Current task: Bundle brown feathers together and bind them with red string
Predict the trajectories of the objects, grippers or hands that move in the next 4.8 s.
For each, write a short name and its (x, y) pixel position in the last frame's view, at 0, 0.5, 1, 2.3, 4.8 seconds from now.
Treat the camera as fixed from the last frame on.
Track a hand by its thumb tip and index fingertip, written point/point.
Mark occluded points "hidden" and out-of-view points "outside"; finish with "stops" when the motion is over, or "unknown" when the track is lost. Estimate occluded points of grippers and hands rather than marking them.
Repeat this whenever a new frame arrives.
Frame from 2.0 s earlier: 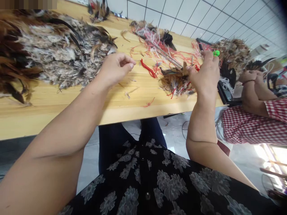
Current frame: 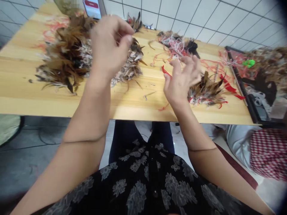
small bunch of brown feathers: hidden hidden hidden (152, 62) (160, 61)
left hand: (129, 41)/(133, 38) (134, 70)/(137, 71) (143, 71)/(142, 71) (152, 74)/(149, 72) (149, 72)/(149, 74)
right hand: (170, 79)/(169, 64) (154, 73)/(151, 73) (150, 74)/(148, 71) (149, 65)/(147, 75) (152, 63)/(150, 76)

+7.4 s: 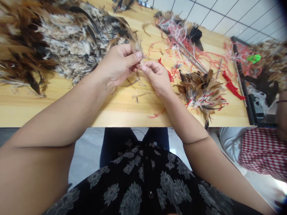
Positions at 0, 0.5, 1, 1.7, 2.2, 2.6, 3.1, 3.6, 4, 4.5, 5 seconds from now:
small bunch of brown feathers: (137, 47) (139, 49) (150, 48) (147, 50) (146, 53) (145, 53) (146, 54) (146, 47) (141, 47) (138, 45) (147, 51)
left hand: (141, 57)/(138, 59) (147, 63)/(138, 60) (140, 69)/(139, 67) (135, 77)/(133, 75) (140, 67)/(140, 68) (136, 68)/(140, 68) (136, 63)/(141, 60) (147, 62)/(141, 63) (144, 61)/(136, 61) (138, 59)/(135, 59) (140, 65)/(140, 60)
right hand: (135, 61)/(138, 68) (131, 57)/(139, 66) (139, 55)/(143, 70) (141, 56)/(144, 70) (138, 59)/(141, 70) (135, 61)/(138, 71) (135, 62)/(140, 72) (136, 57)/(141, 70) (134, 62)/(137, 71) (136, 59)/(140, 65) (136, 58)/(142, 70)

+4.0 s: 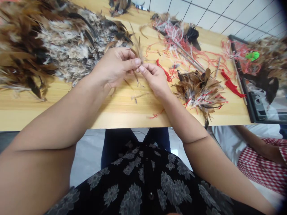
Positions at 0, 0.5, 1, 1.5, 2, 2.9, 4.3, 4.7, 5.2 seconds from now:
small bunch of brown feathers: (138, 49) (135, 47) (144, 52) (147, 50) (145, 54) (143, 56) (139, 53) (143, 54) (145, 52)
left hand: (142, 62)/(134, 63) (136, 60)/(132, 61) (138, 67)/(138, 62) (133, 77)/(135, 75) (136, 72)/(134, 65) (137, 62)/(139, 65) unknown
right hand: (132, 64)/(135, 73) (134, 61)/(139, 66) (134, 60)/(140, 71) (141, 57)/(142, 69) (141, 59)/(142, 71) (136, 60)/(139, 73) (130, 62)/(134, 68) (134, 59)/(139, 73) (139, 55)/(142, 70)

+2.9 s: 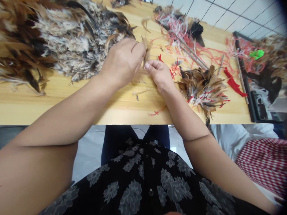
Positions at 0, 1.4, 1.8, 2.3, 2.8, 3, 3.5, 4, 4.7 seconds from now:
small bunch of brown feathers: (146, 51) (141, 47) (145, 48) (148, 47) (148, 47) (148, 48) (147, 49) (144, 50) (132, 40)
right hand: (138, 54)/(141, 69) (132, 56)/(136, 63) (136, 53)/(141, 68) (141, 49)/(144, 65) (141, 53)/(142, 66) (141, 52)/(142, 66) (135, 55)/(140, 66) (135, 57)/(139, 69) (134, 60)/(137, 67)

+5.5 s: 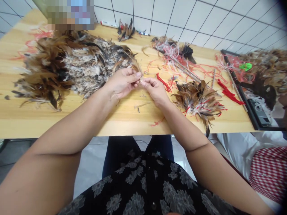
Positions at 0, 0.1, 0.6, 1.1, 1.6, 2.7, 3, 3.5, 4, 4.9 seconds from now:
small bunch of brown feathers: (135, 64) (135, 63) (144, 71) (148, 69) (148, 70) (144, 74) (144, 74) (150, 69) (152, 69) (148, 72)
left hand: (147, 71)/(136, 77) (147, 72)/(135, 77) (145, 78)/(140, 76) (134, 82)/(135, 80) (141, 78)/(132, 74) (140, 79)/(140, 84) (140, 82)/(141, 86) (125, 69)/(129, 67) (138, 90)/(141, 93) (139, 79)/(143, 82)
right hand: (134, 80)/(139, 84) (134, 79)/(139, 83) (136, 79)/(141, 85) (139, 75)/(143, 82) (140, 75)/(143, 82) (136, 79)/(141, 86) (135, 82)/(142, 87) (144, 75)/(145, 82) (145, 71)/(146, 81) (140, 75)/(145, 85)

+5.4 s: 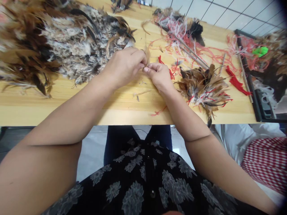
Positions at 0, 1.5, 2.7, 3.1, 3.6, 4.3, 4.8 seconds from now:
small bunch of brown feathers: (147, 56) (135, 45) (136, 45) (138, 46) (139, 46) (144, 51) (149, 46)
left hand: (141, 62)/(144, 66) (142, 55)/(137, 59) (144, 54)/(135, 55) (145, 56)/(137, 60) (146, 56)/(137, 58) (149, 63)/(140, 63) (128, 64)/(131, 65)
right hand: (135, 64)/(144, 73) (132, 61)/(137, 68) (130, 58)/(141, 67) (133, 58)/(141, 67) (128, 59)/(142, 67) (134, 59)/(144, 70) (142, 55)/(144, 63)

